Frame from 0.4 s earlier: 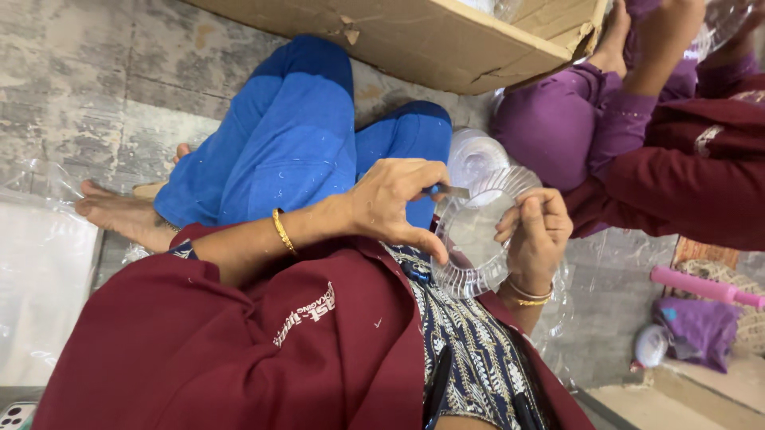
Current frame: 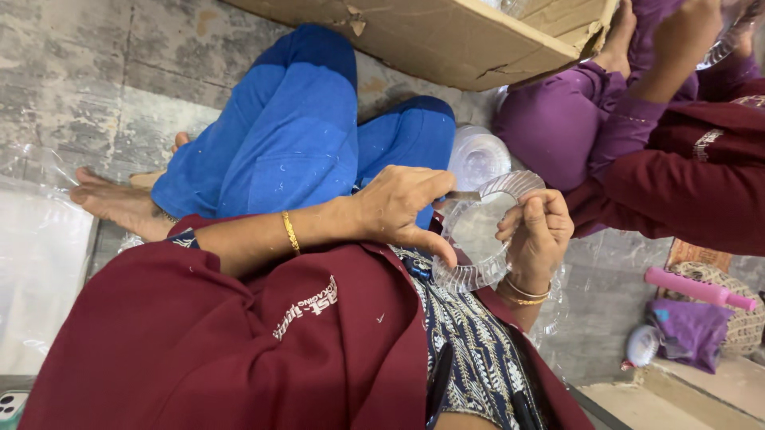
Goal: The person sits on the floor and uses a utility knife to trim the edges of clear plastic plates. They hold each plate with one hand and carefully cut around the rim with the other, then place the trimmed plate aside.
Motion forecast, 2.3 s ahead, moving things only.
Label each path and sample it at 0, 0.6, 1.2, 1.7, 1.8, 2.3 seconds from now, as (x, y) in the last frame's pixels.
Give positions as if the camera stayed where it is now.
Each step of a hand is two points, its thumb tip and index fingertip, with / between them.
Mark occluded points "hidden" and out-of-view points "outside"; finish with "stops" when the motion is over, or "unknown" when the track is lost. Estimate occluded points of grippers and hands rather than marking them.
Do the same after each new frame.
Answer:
clear plastic plate with fluted rim: (484, 231) (487, 231) (502, 220) (487, 238) (486, 239) (483, 254)
small utility knife blade: (461, 195) (463, 176) (450, 236) (464, 181) (466, 190) hidden
left hand: (448, 264)/(436, 200) (454, 251)/(444, 186) (458, 258)/(435, 222) (464, 231)/(451, 181) (462, 244)/(450, 190) (446, 284)/(432, 215)
right hand: (536, 200)/(526, 200) (536, 197)/(525, 199) (549, 196)/(538, 196) (537, 203)/(527, 203) (534, 204)/(524, 204) (524, 217)/(516, 219)

